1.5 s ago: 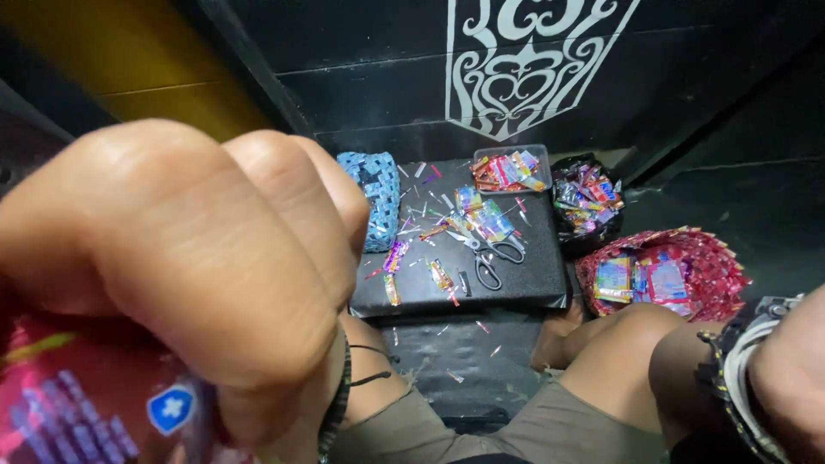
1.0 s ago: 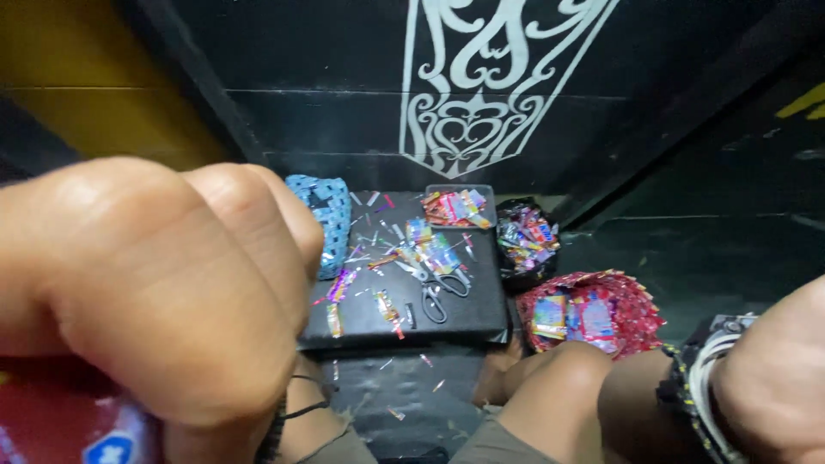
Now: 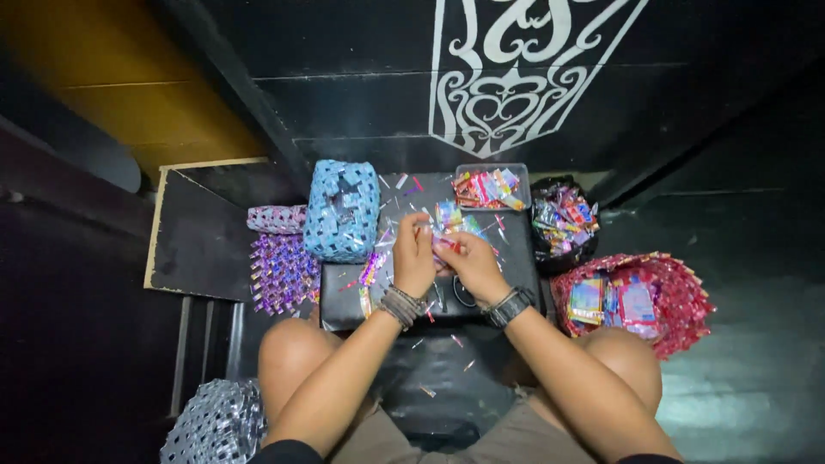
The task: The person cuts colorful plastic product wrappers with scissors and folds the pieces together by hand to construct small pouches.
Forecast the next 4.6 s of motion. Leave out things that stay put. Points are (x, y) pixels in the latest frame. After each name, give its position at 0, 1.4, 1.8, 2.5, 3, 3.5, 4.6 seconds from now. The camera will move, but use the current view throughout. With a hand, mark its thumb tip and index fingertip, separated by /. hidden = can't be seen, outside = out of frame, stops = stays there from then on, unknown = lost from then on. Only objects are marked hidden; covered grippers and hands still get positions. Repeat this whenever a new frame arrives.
red Klin plastic wrapper: (441, 245) (444, 233) (446, 231) (445, 247) (408, 233) (369, 227) (429, 247)
left hand: (425, 230)/(427, 218) (424, 225)/(437, 230) (421, 224)/(436, 224) (425, 229)/(430, 224) (408, 237)/(408, 244) (365, 226)/(369, 228) (421, 248)/(413, 255)
right hand: (434, 247)/(437, 239) (451, 235)/(458, 214) (456, 234)/(465, 216) (449, 241)/(452, 230) (471, 254)/(475, 250) (469, 294)/(478, 267) (478, 246)/(486, 220)

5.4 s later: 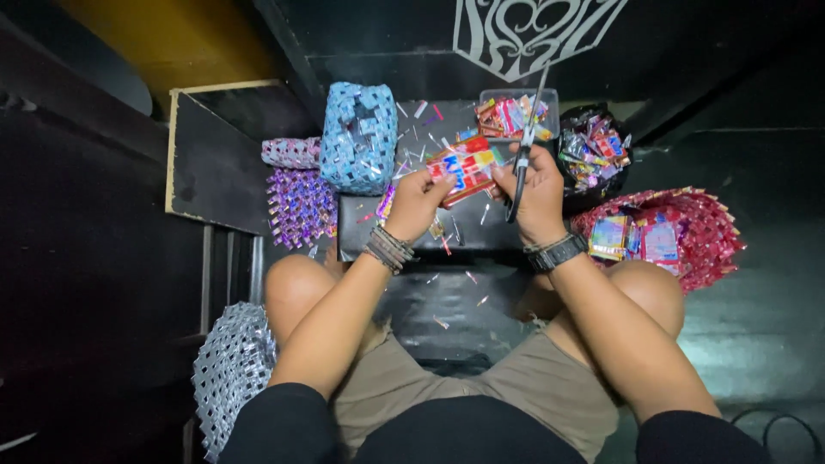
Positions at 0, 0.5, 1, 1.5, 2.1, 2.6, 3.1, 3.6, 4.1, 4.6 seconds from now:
red Klin plastic wrapper: (464, 169) (405, 121) (431, 138) (431, 142) (431, 140) (434, 141) (439, 145) (433, 144) (441, 149) (443, 153)
black-handled scissors: (523, 155) (461, 198) (463, 185) stops
left hand: (453, 175)/(450, 187) (398, 136)/(401, 151) (419, 152)/(419, 166) (415, 155)/(416, 169) (417, 153)/(418, 164) (424, 152)/(424, 165) (427, 155)/(427, 168) (424, 145)/(426, 156) stops
right hand: (495, 166)/(512, 146) (459, 221)/(460, 193) (457, 212)/(458, 193) stops

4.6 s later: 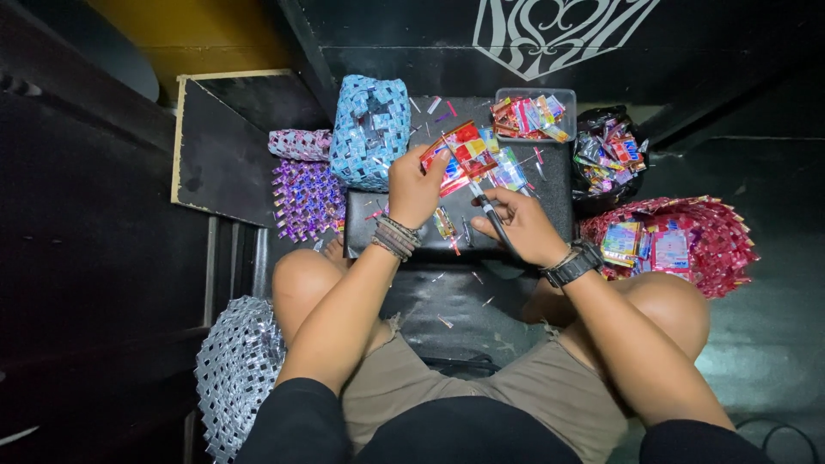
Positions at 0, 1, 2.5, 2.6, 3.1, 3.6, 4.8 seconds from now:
red Klin plastic wrapper: (459, 157) (465, 162) (426, 153) (423, 149) (439, 152) (471, 172) (490, 174)
black-handled scissors: (482, 198) (483, 197) (493, 224) (492, 222) (486, 216) (520, 241) (520, 241)
left hand: (444, 154)/(446, 157) (454, 162)/(457, 163) (426, 153)/(424, 154) (423, 148)/(422, 152) (437, 147)/(430, 161) (480, 170)/(471, 182) (478, 176)/(469, 165)
right hand: (473, 221)/(472, 204) (475, 216)/(475, 202) (499, 239)/(513, 219) (499, 239)/(513, 214) (487, 206)/(493, 186) (487, 186)/(490, 170) (503, 174)/(502, 173)

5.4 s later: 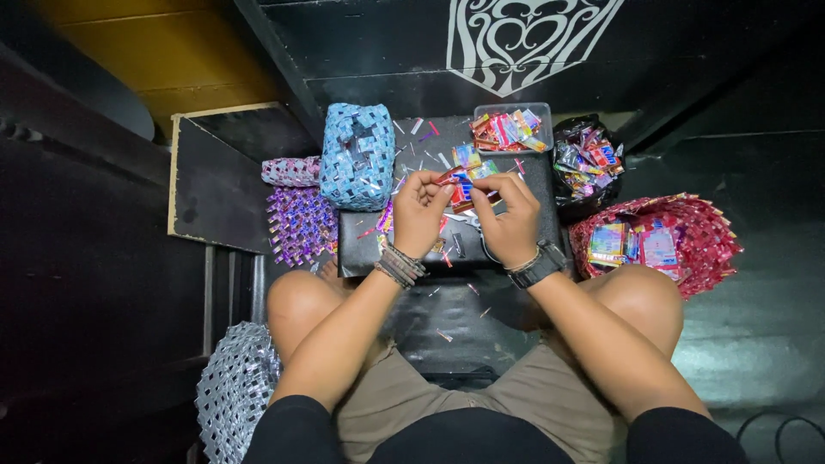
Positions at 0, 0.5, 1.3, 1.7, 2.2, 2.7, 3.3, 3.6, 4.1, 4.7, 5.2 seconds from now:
red Klin plastic wrapper: (462, 188) (464, 190) (457, 184) (473, 176) (450, 182) (411, 164) (390, 172) (392, 172) (401, 176) (404, 177) (404, 169)
black-handled scissors: (480, 229) (480, 229) (480, 229) (480, 229) (480, 229) (480, 229) (469, 223) (472, 220) (471, 220) (457, 226) (457, 182)
left hand: (451, 186)/(445, 177) (451, 185)/(446, 175) (445, 180)/(444, 184) (451, 181)/(447, 179) (451, 183)/(455, 198) (413, 164)/(419, 175) (394, 166)/(401, 168) (396, 168)/(405, 169) (406, 172)/(414, 168) stops
right hand: (473, 187)/(475, 183) (474, 191)/(476, 191) (471, 189)/(473, 175) (478, 189)/(473, 199) (449, 205)/(445, 204) (470, 190)/(474, 182) (485, 243)/(492, 221) (493, 234)/(494, 216) (497, 229)/(497, 214) (488, 236)/(487, 216) (502, 207)/(493, 176)

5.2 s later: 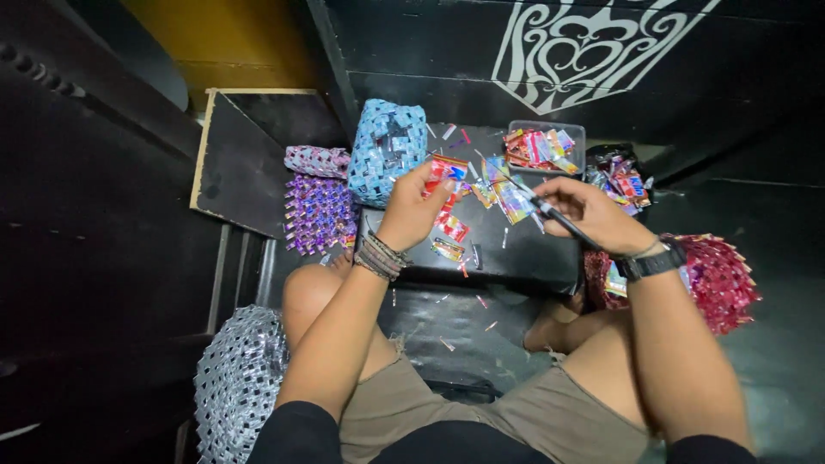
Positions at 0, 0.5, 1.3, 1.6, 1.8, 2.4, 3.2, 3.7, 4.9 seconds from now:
red Klin plastic wrapper: (446, 177) (478, 199) (476, 204) (474, 199) (473, 199) (479, 204) (478, 204) (482, 209) (462, 188)
black-handled scissors: (541, 205) (550, 215) (543, 216) (552, 217) (550, 219) (544, 219) (542, 219) (541, 223) (519, 214)
left hand: (452, 182)/(459, 172) (481, 206)/(489, 203) (482, 213)/(488, 212) (479, 207)/(488, 204) (479, 207)/(487, 203) (485, 213)/(490, 213) (484, 211)/(491, 210) (489, 215)/(490, 222) (465, 190)/(471, 187)
right hand: (538, 228)/(531, 195) (544, 247)/(537, 210) (541, 248)/(534, 214) (546, 244)/(539, 216) (548, 245)/(541, 217) (544, 249)/(537, 218) (541, 250)/(536, 219) (538, 250)/(532, 222) (512, 223)/(519, 204)

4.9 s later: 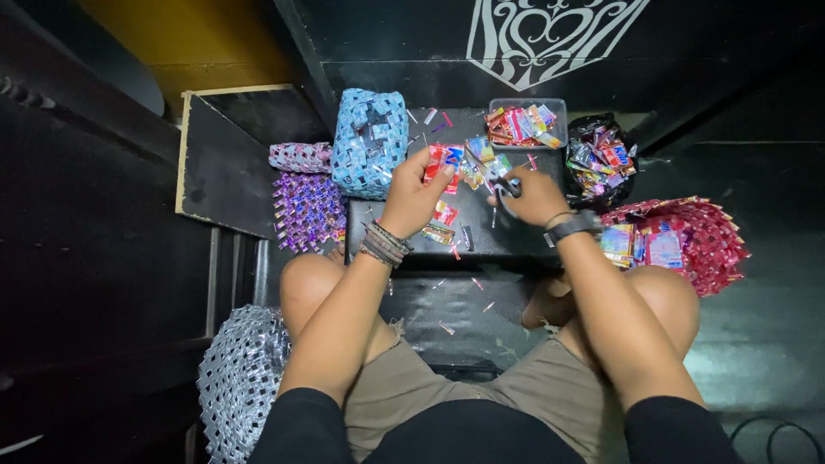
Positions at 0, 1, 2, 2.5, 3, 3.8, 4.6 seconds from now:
red Klin plastic wrapper: (443, 168) (447, 153) (481, 200) (478, 154) (493, 162) (454, 159) (406, 145)
black-handled scissors: (503, 189) (497, 221) (497, 221) (497, 221) (497, 221) (497, 221) (479, 225)
left hand: (447, 169)/(452, 166) (446, 179)/(453, 137) (484, 202)/(490, 166) (470, 177)/(462, 176) (484, 185)/(479, 175) (453, 158)/(462, 164) (406, 146)/(422, 145)
right hand: (498, 201)/(505, 181) (490, 167)/(490, 142) (497, 197)/(496, 200) (518, 165)/(516, 155) (496, 177)/(493, 179) (476, 195)/(466, 184) (493, 240)/(498, 219)

